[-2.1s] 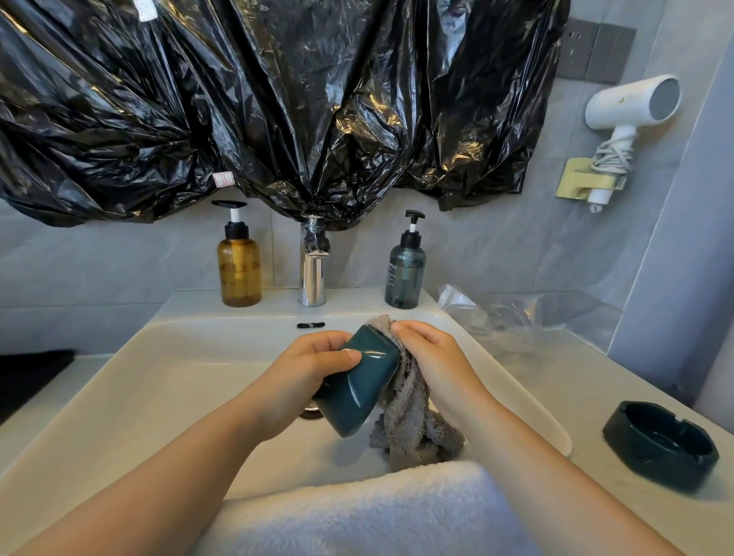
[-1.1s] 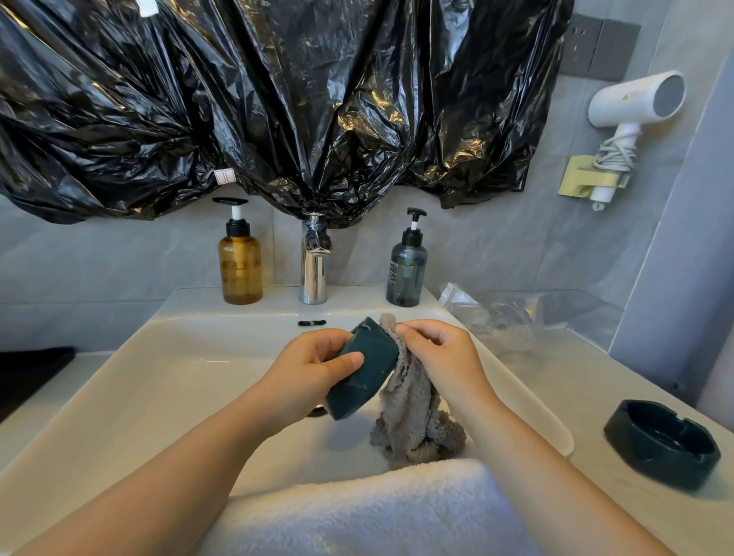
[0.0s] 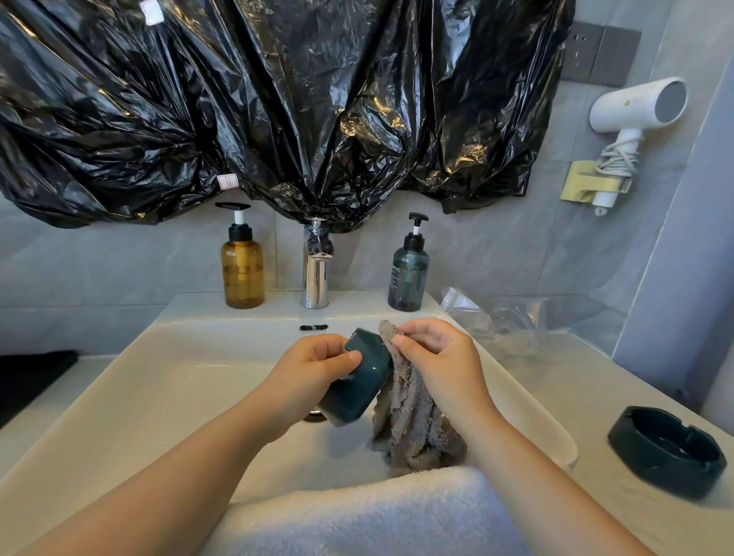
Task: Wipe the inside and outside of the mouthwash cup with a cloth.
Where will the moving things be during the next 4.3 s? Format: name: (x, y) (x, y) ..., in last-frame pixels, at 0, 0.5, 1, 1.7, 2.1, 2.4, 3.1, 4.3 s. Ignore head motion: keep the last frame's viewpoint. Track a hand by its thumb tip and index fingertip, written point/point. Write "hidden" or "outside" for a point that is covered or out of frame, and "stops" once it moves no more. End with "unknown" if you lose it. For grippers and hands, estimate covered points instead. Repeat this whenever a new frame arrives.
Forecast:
dark teal ceramic cup: (357, 377) (361, 377) (364, 385) (360, 379) (349, 387) (351, 379) (354, 394) (358, 371)
left hand: (358, 349)/(362, 366) (358, 357)/(363, 370) (365, 363)/(365, 377) (363, 356)/(370, 361) (359, 347)/(364, 362) (350, 345)/(361, 359) (366, 363)/(371, 372) (350, 349)/(362, 358)
right hand: (393, 335)/(394, 328) (401, 336)/(393, 336) (396, 330)/(388, 333) (394, 325)/(378, 330) (381, 336)/(367, 328) (388, 335)/(376, 325) (389, 336)/(378, 333) (410, 328)/(410, 319)

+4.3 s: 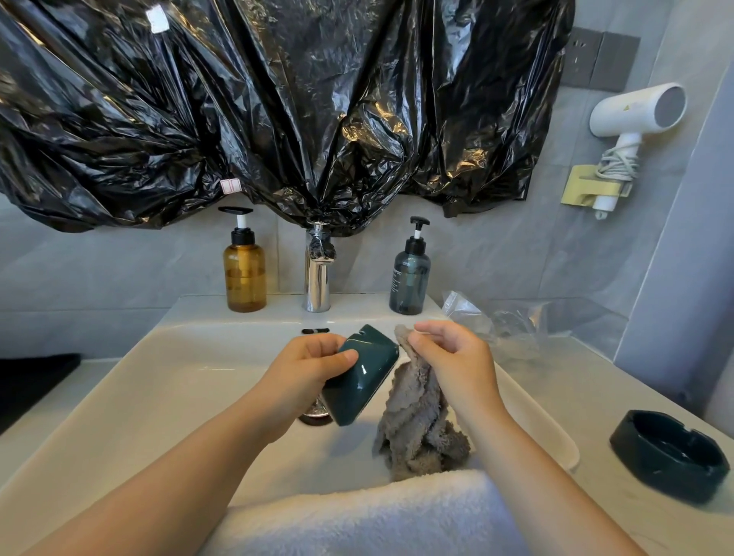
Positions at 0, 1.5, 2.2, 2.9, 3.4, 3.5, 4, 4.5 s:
dark teal ceramic cup: (360, 375) (329, 371) (331, 388) (331, 348) (326, 353) (328, 357) (321, 340) (331, 346)
gray cloth: (419, 422) (417, 437) (380, 425) (394, 422) (386, 400) (380, 412) (377, 425) (397, 416)
left hand: (353, 353)/(364, 362) (323, 331)/(323, 341) (331, 332)/(335, 346) (300, 316)/(314, 321) (308, 326)/(317, 331) (313, 330)/(326, 335) (300, 318)/(317, 320) (300, 320)/(318, 316)
right hand: (412, 332)/(412, 323) (392, 391)/(397, 370) (346, 325)/(331, 320) (373, 357)/(368, 379) (374, 318)/(380, 296) (356, 327)/(357, 306) (347, 362)/(347, 358) (396, 333)/(396, 328)

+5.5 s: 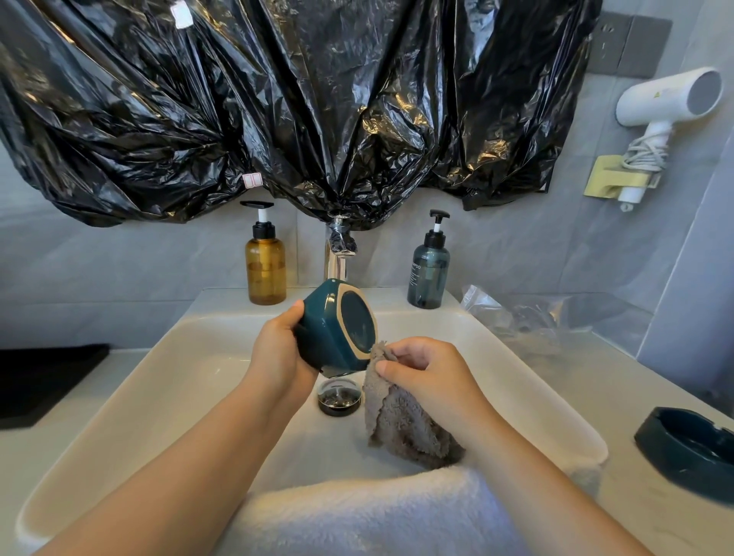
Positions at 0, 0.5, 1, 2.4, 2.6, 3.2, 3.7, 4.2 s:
dark teal ceramic cup: (336, 328) (358, 345) (352, 337) (350, 349) (349, 353) (409, 370) outside outside
gray cloth: (406, 420) (410, 414) (403, 419) (425, 435) (437, 430) (661, 446) outside outside
left hand: (304, 304)/(318, 300) (338, 315)/(355, 316) (327, 308)/(342, 310) (328, 317)/(334, 323) (331, 318)/(336, 324) (434, 335)/(420, 333) outside outside
right hand: (376, 361)/(373, 355) (392, 336)/(389, 323) (380, 355)/(374, 351) (400, 422)/(420, 409) (417, 408)/(446, 404) (624, 370)/(647, 373) outside (718, 541)/(655, 542)

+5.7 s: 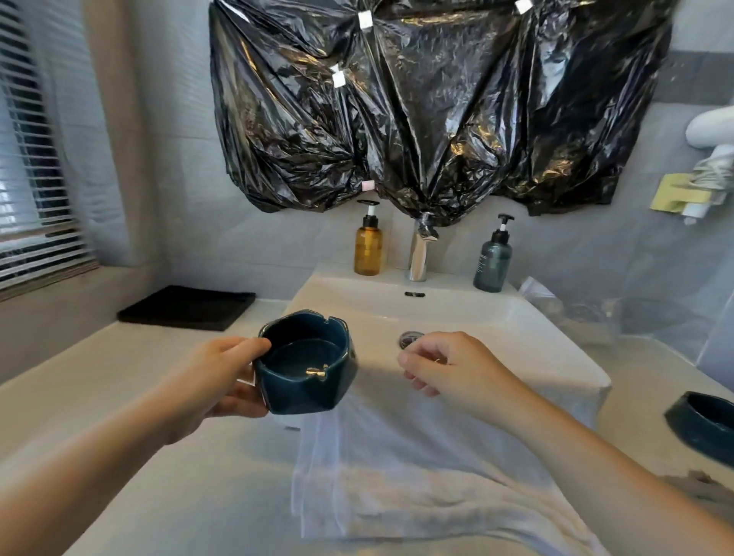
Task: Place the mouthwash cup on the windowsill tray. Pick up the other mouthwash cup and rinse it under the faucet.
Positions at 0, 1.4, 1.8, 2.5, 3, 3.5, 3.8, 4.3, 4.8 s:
dark teal ceramic cup: (305, 361) (185, 298) stops
dark teal ceramic cup: (706, 428) (706, 428) (706, 428) (706, 428) (706, 428) (706, 428) (706, 428) (714, 424) (674, 372)
left hand: (266, 346)/(280, 363) (170, 288)/(163, 295) (165, 285)/(161, 298) (198, 306)/(198, 301) (341, 305)/(346, 299) (547, 364)/(550, 357) (566, 387)/(567, 375) stops
right hand: (400, 354)/(399, 371) (240, 314)/(247, 317) (239, 314)/(244, 314) (253, 296)/(250, 299) (425, 295)/(423, 300) (671, 402)/(680, 411) (712, 437)/(718, 419) (708, 437)/(711, 429) (683, 391)/(685, 379)

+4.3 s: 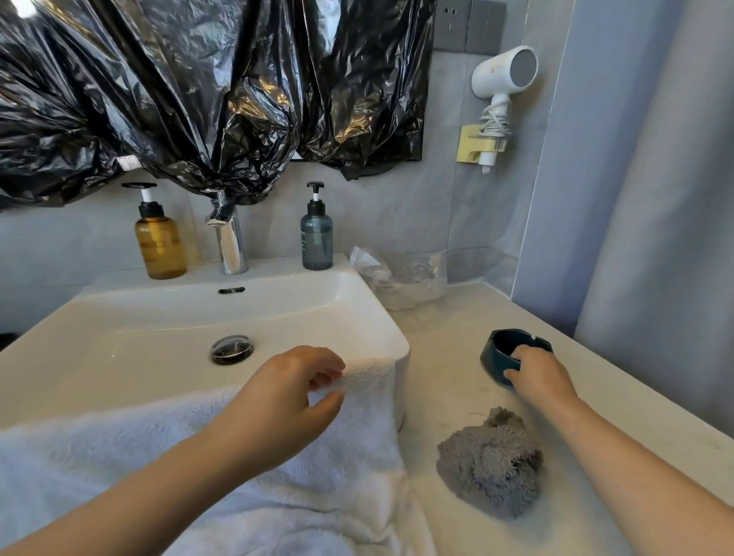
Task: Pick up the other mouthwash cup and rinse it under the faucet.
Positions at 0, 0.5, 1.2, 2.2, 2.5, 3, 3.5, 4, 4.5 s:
dark teal ceramic cup: (514, 355) (464, 324) (268, 349) (220, 288) (221, 291) (225, 285) (222, 298) (217, 295) (232, 296)
chrome faucet handle: (221, 197) (221, 197) (221, 197) (221, 197) (221, 197) (216, 183) (212, 175) stops
left hand: (344, 381)/(351, 358) (342, 377)/(350, 357) (242, 320)/(254, 334) (206, 274)/(200, 270) (205, 277)/(201, 271) (204, 277)/(204, 271) (205, 278)/(205, 285) (199, 274)/(201, 283) (208, 280)/(214, 286)
right hand: (509, 369)/(512, 361) (471, 342)/(472, 329) (296, 380)/(292, 369) (245, 247)/(246, 239) (216, 210)/(223, 198) (207, 172)/(216, 180) (236, 222)/(241, 232) (246, 255)/(252, 271) (240, 259)/(235, 275)

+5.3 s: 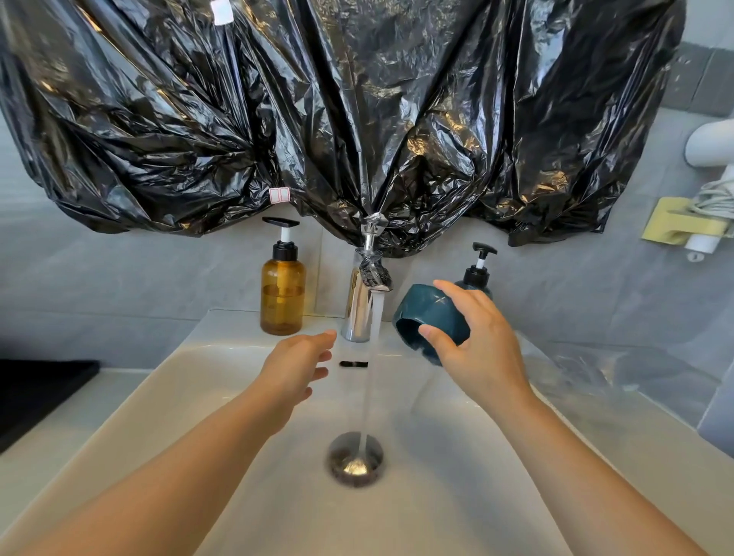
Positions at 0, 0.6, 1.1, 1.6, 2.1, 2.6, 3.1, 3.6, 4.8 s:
dark teal ceramic cup: (431, 322) (373, 352) (355, 382) (367, 347) (353, 391) (371, 347) (358, 383) (353, 368) (425, 318)
left hand: (331, 329)/(325, 340) (347, 348)/(344, 334) (344, 338)/(340, 335) (355, 336)/(339, 350) (352, 331)/(342, 356) (359, 329)/(343, 344) (352, 330)/(336, 345) (341, 327)/(330, 346) (329, 316)/(330, 339)
right hand: (422, 323)/(435, 279) (401, 329)/(386, 331) (382, 354)/(369, 363) (395, 343)/(374, 352) (380, 357)/(365, 366) (401, 343)/(381, 353) (388, 345)/(363, 366) (389, 339)/(367, 376) (422, 317)/(438, 278)

